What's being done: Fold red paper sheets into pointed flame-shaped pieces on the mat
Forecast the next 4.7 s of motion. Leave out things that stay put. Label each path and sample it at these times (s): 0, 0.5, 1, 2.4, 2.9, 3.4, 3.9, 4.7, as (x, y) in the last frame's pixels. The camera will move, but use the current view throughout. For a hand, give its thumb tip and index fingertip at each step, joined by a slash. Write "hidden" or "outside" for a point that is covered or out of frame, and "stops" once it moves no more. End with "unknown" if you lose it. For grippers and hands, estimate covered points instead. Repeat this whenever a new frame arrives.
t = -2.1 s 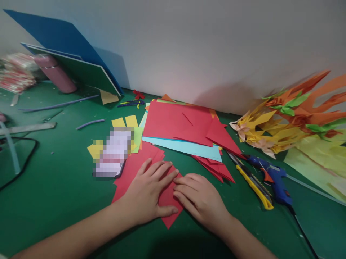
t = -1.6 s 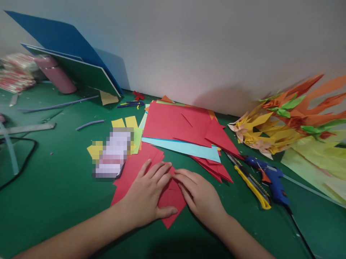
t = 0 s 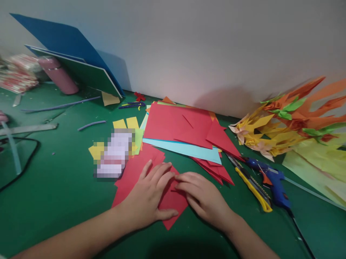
left hand: (177, 211)/(176, 178) (157, 171)/(152, 158) (151, 168)/(155, 163) (160, 180)/(162, 186) (167, 187)/(165, 189) (167, 189)/(165, 193) (169, 191)/(168, 195) (169, 194)/(169, 198)
right hand: (187, 189)/(175, 190) (185, 193)/(165, 186) (188, 195)/(162, 188) (184, 195)/(167, 192) (184, 193)/(171, 192) (182, 193)/(169, 192) stops

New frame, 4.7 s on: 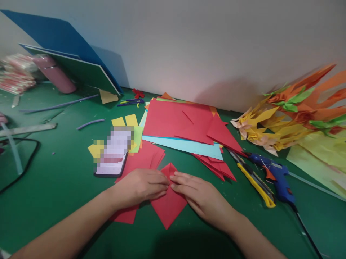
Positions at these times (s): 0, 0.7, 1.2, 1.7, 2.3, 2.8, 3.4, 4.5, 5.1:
left hand: (169, 191)/(169, 195) (168, 188)/(168, 190) (162, 175)/(168, 183) (159, 178)/(167, 185) (155, 177)/(168, 175) (156, 168)/(163, 172) (151, 179)/(149, 185) (147, 176)/(151, 185) (157, 171)/(170, 166)
right hand: (182, 191)/(169, 190) (182, 192)/(169, 189) (178, 192)/(166, 189) (170, 197)/(160, 186) stops

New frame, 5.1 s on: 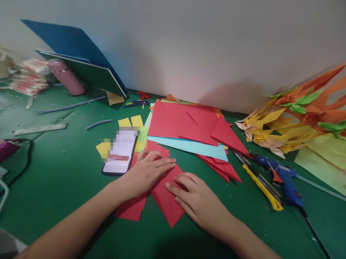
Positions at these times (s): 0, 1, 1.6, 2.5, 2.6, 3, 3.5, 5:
left hand: (162, 170)/(175, 166) (171, 195)/(169, 187) (180, 197)/(176, 187) (177, 192)/(182, 174) (177, 192)/(181, 173) (177, 191)/(181, 173) (177, 191)/(181, 171) (179, 190)/(179, 171)
right hand: (176, 196)/(165, 187) (178, 190)/(175, 168) (192, 175)/(185, 169) (195, 174)/(185, 174) (194, 175)/(185, 176) (195, 177)/(184, 176) (194, 179)/(184, 178) (192, 179)/(184, 177)

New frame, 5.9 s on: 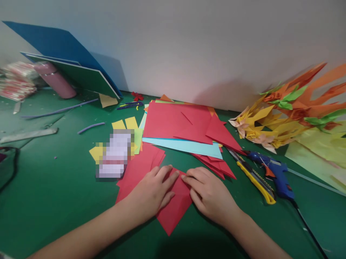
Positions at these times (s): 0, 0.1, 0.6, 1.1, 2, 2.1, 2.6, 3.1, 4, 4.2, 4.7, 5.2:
left hand: (173, 190)/(178, 174) (172, 190)/(178, 174) (169, 188)/(179, 177) (171, 187)/(178, 177) (172, 188)/(179, 177) (173, 188)/(177, 177) (173, 189)/(176, 177) (164, 186)/(170, 174) (152, 163)/(154, 157) (153, 163)/(153, 158) (152, 166)/(154, 165) (151, 170)/(158, 177)
right hand: (192, 183)/(180, 179) (192, 181)/(180, 179) (186, 180)/(172, 168) (186, 179)/(171, 168) (185, 178)/(184, 173) (184, 179)/(184, 175) (179, 189)/(177, 186) (184, 184)/(171, 176) (186, 189)/(170, 167) (185, 189)/(167, 174) (186, 191)/(165, 176) (186, 190)/(165, 177)

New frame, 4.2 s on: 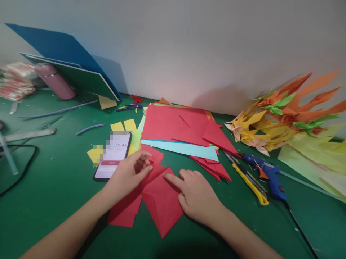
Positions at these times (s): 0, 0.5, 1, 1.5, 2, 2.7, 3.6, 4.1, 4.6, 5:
left hand: (151, 165)/(151, 160) (150, 168)/(152, 167) (150, 172)/(156, 178) (149, 173)/(155, 180) (149, 174)/(155, 182) (149, 177)/(153, 184) (149, 178)/(150, 184) (149, 180)/(152, 184) (141, 179)/(141, 189) (155, 176)/(148, 177)

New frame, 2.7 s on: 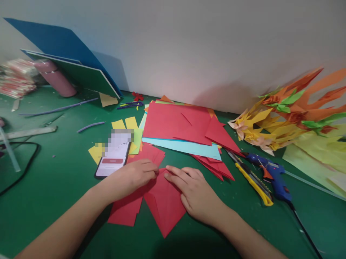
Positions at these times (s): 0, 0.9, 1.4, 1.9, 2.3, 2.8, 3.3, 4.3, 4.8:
folded red paper square: (165, 201) (165, 200) (165, 200) (165, 200) (165, 200) (166, 199) (166, 199) (171, 203) (173, 182)
left hand: (150, 175)/(154, 182) (150, 177)/(151, 183) (150, 178)/(154, 183) (143, 178)/(142, 187) (156, 175)/(149, 175) (165, 193)/(162, 185) (161, 206)/(156, 192) (160, 199)/(159, 196) (163, 182)/(163, 182)
right hand: (187, 191)/(164, 177) (184, 189)/(163, 177) (184, 190)/(164, 177) (185, 190)/(164, 177) (185, 192)/(164, 177) (186, 191)/(167, 172) (185, 189)/(166, 168) (180, 179)/(181, 152) (187, 175)/(184, 178)

